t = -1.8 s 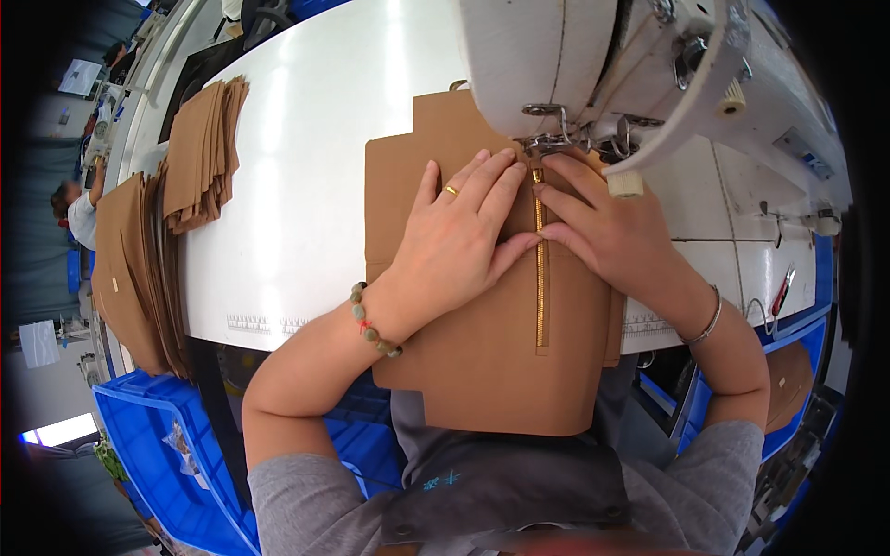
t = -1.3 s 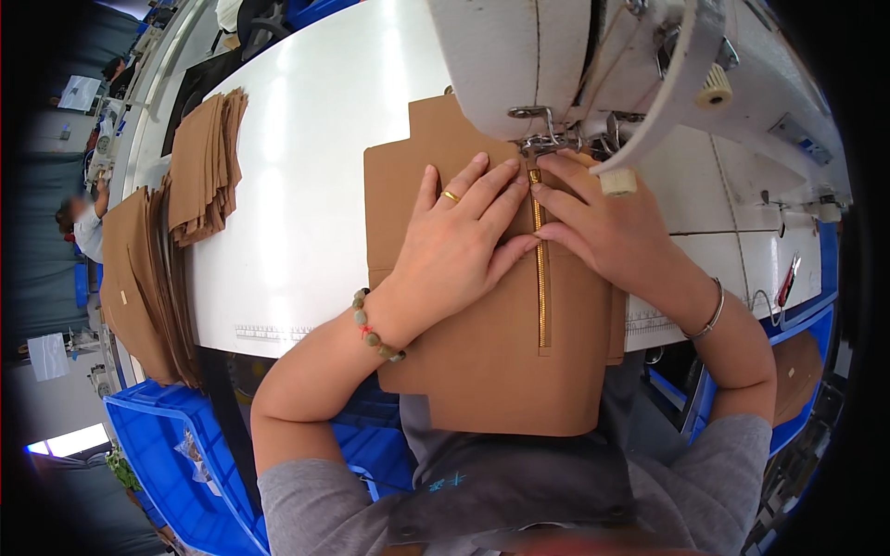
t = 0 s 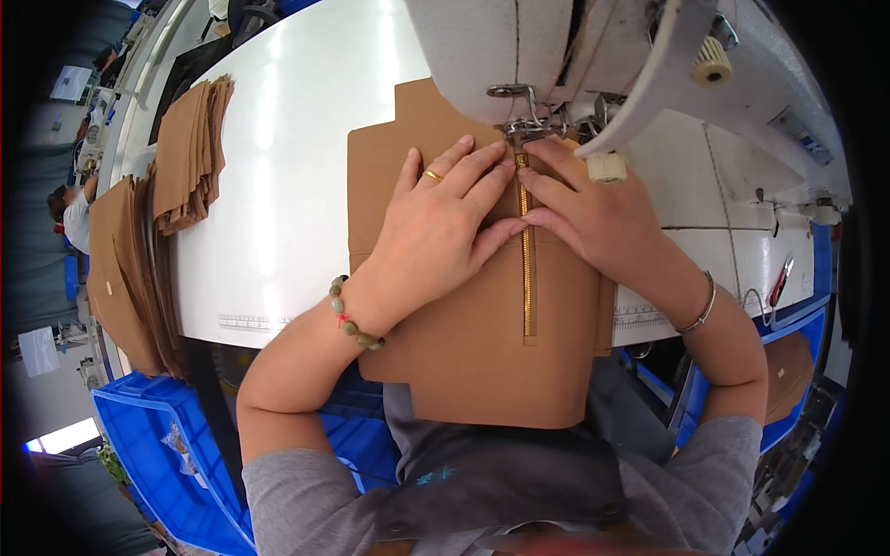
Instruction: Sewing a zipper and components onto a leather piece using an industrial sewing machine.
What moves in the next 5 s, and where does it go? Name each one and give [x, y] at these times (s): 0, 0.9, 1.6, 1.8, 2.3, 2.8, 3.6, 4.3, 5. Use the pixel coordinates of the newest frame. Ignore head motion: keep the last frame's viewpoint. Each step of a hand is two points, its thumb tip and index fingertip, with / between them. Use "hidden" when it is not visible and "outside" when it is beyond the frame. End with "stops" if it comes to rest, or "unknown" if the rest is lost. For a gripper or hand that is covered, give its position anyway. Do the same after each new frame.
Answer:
right hand: [532, 217]/[532, 178] [532, 213]/[530, 172] [616, 115]/[606, 109] [557, 188]/[558, 146] [535, 227]/[531, 167] [535, 235]/[531, 177] [535, 222]/[529, 165] [536, 234]/[533, 189] [534, 228]/[535, 184]

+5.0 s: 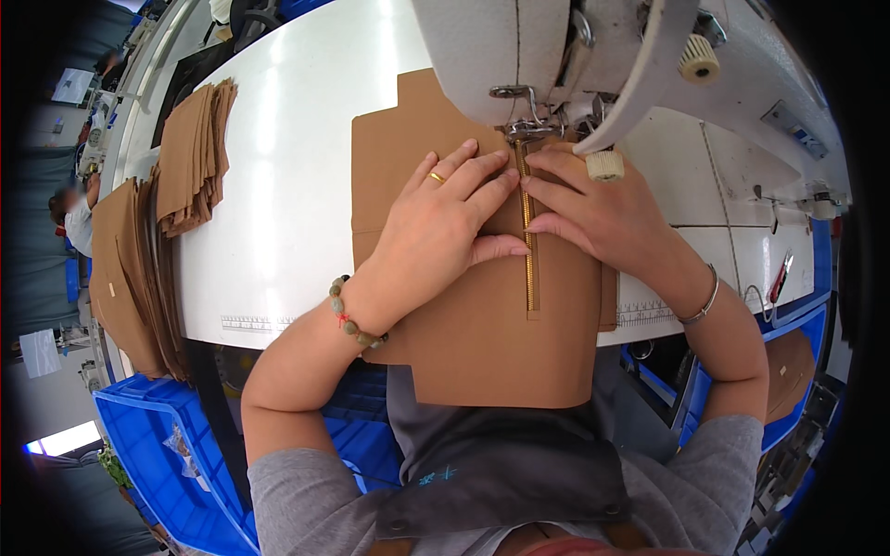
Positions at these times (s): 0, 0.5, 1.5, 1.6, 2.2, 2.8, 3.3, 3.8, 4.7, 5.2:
left hand: [515, 248]/[511, 174] [522, 297]/[513, 204] [455, 296]/[475, 289] [455, 296]/[475, 289] [455, 301]/[472, 307] [456, 300]/[470, 309] [496, 364]/[526, 311] [496, 359]/[529, 317] [521, 383]/[522, 321] [517, 324]/[519, 242]
right hand: [535, 228]/[536, 185] [552, 208]/[555, 165] [542, 327]/[540, 311] [542, 327]/[540, 312] [560, 327]/[541, 311] [559, 324]/[546, 313] [559, 352]/[554, 320] [562, 360]/[556, 327] [598, 333]/[605, 315] [546, 352]/[547, 330]

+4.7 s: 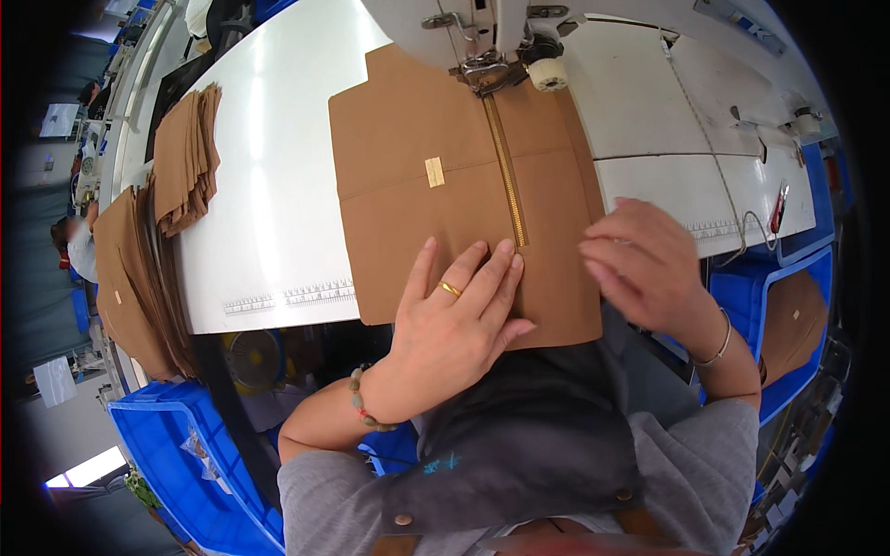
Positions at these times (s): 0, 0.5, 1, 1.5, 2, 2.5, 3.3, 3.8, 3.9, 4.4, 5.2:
brown leather panel with gold zipper: [467, 178] [465, 178] [460, 168] [453, 114] [452, 110] [453, 108] [432, 97] [423, 94] [424, 94] [418, 86] [412, 90]
left hand: [522, 333]/[513, 265] [509, 271]/[498, 185] [508, 265]/[495, 169] [501, 201]/[480, 114] [497, 201]/[482, 141] [500, 217]/[492, 164] [498, 186]/[478, 131] [499, 179]/[480, 121] [498, 178]/[479, 119] [501, 181]/[484, 120] [497, 165]/[478, 109]
right hand: [592, 268]/[596, 247] [542, 295]/[539, 271] [536, 261]/[519, 178] [523, 201]/[506, 130] [527, 209]/[517, 166] [529, 210]/[522, 170] [522, 170]/[519, 133] [518, 164]/[517, 125] [517, 156]/[518, 124] [518, 164]/[509, 120] [513, 155]/[507, 114]

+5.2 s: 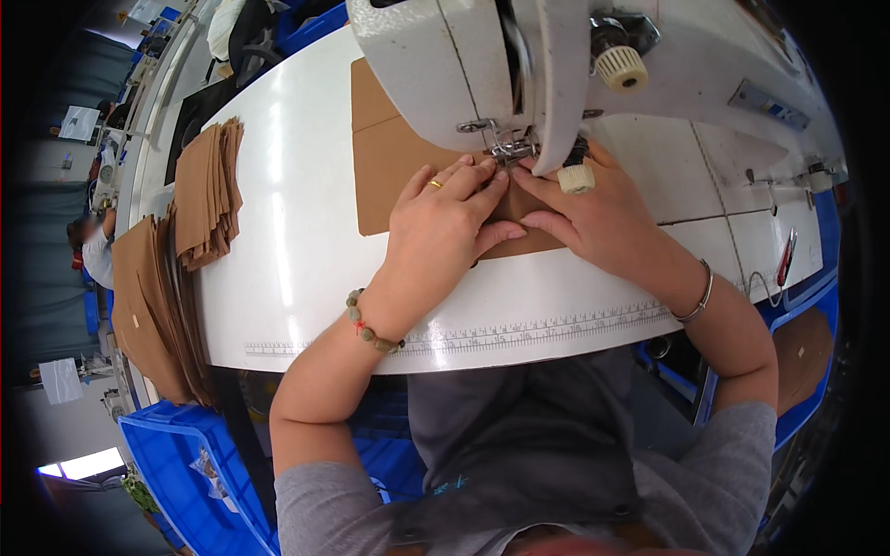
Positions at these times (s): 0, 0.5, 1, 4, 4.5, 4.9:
brown leather panel with gold zipper: [437, 153] [434, 150] [450, 115] [603, 168] [602, 167] [627, 172]
left hand: [516, 232]/[500, 175] [518, 231]/[507, 171] [527, 230]/[511, 173] [531, 221]/[548, 173] [529, 191]/[552, 157] [543, 207]/[576, 172]
right hand: [532, 222]/[528, 181] [547, 237]/[545, 201] unknown

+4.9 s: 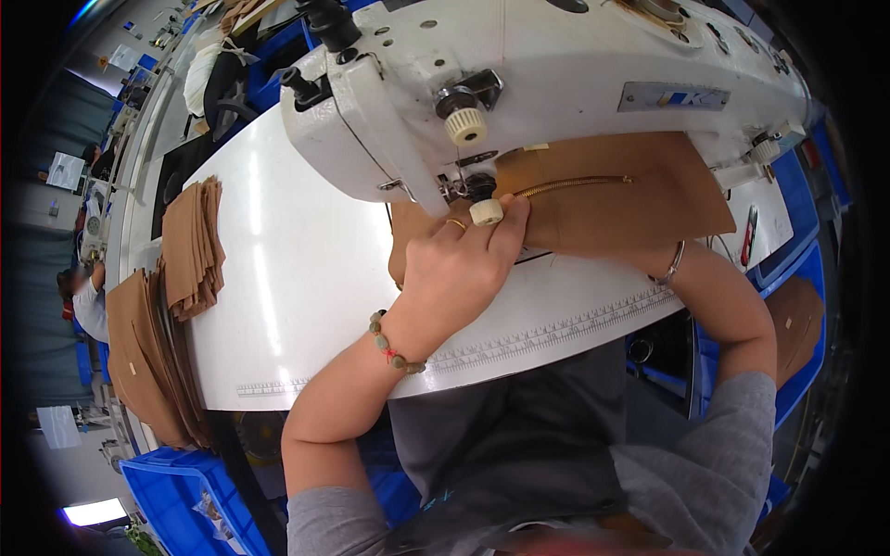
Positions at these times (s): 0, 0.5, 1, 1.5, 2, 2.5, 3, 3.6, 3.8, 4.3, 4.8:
brown leather panel with gold zipper: [563, 192] [555, 203] [546, 207] [516, 203] [498, 190] [504, 189] [509, 182] [519, 181] [515, 182] [511, 198] [505, 199]
left hand: [485, 238]/[509, 202] [454, 257]/[475, 217] [446, 248]/[463, 213] [454, 264]/[461, 227] [415, 234]/[433, 215] [450, 325]/[454, 298] [437, 178]/[415, 141] [434, 144]/[423, 135] [435, 155]/[424, 142] [432, 171]/[416, 149] [401, 135]/[427, 131]
right hand: [520, 253]/[510, 222] [540, 248]/[528, 212] [560, 236]/[550, 201] [557, 325]/[538, 269] [504, 234]/[485, 200] [504, 239]/[479, 202] [510, 221]/[480, 199] [509, 226]/[486, 209] [505, 237]/[485, 211] [483, 289]/[469, 216] [484, 288]/[470, 220]

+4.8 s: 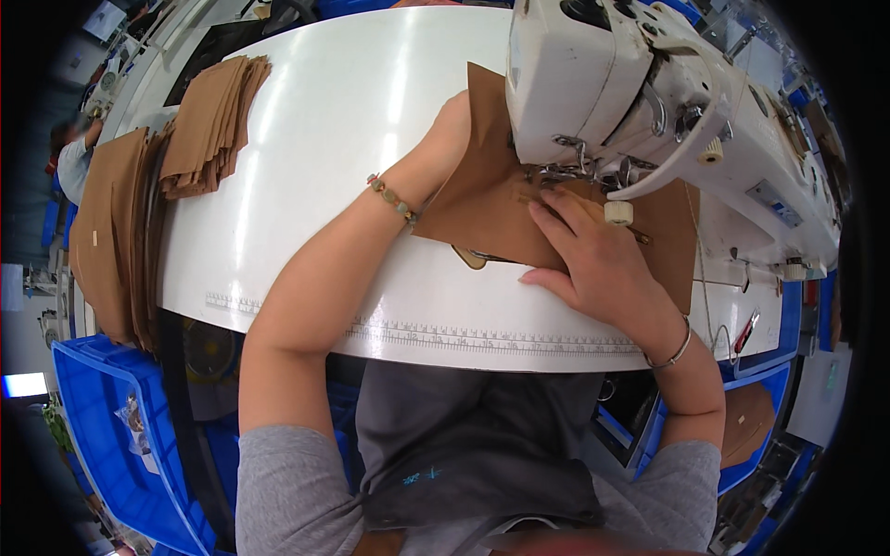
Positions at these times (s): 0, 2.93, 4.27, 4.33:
brown leather panel with gold zipper: [576, 203] [570, 195] [601, 210] [603, 208]
left hand: [497, 96]/[517, 105] [529, 235]/[527, 193] [510, 238]/[521, 195] [509, 237]/[521, 194]
right hand: [528, 277]/[542, 207] [837, 258]/[835, 246] unknown

